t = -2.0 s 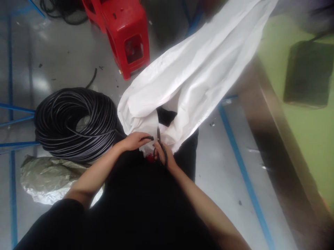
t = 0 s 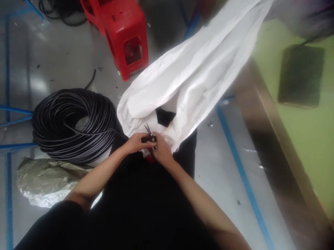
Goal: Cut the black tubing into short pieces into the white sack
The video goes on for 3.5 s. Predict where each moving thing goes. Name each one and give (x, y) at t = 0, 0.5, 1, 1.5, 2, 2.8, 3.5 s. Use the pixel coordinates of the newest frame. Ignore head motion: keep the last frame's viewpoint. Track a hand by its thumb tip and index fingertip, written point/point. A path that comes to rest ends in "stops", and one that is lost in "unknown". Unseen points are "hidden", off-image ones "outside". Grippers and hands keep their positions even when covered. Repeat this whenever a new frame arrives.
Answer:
black-handled scissors: (152, 138) (144, 137) (149, 141) (162, 139) (169, 134) (159, 144) (165, 140)
black tubing: (146, 139) (135, 135) (139, 138) (145, 141) (147, 134) stops
left hand: (154, 144)/(154, 141) (145, 138)/(144, 140) (147, 143)/(150, 137) (148, 147)/(152, 131) (147, 137)/(149, 136) (150, 134)/(150, 135) (152, 135)/(155, 134)
right hand: (150, 145)/(152, 132) (161, 139)/(158, 136) (146, 155)/(145, 139) (151, 142)/(157, 136) (161, 135)/(164, 130) (153, 145)/(152, 140) (158, 137)/(158, 143)

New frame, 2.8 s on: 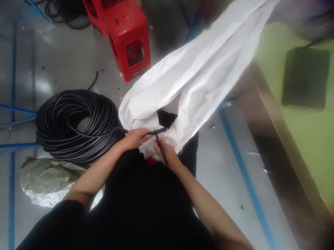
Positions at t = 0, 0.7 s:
black-handled scissors: (160, 146) (166, 141)
right hand: (154, 146)/(153, 141) (159, 138)/(159, 145)

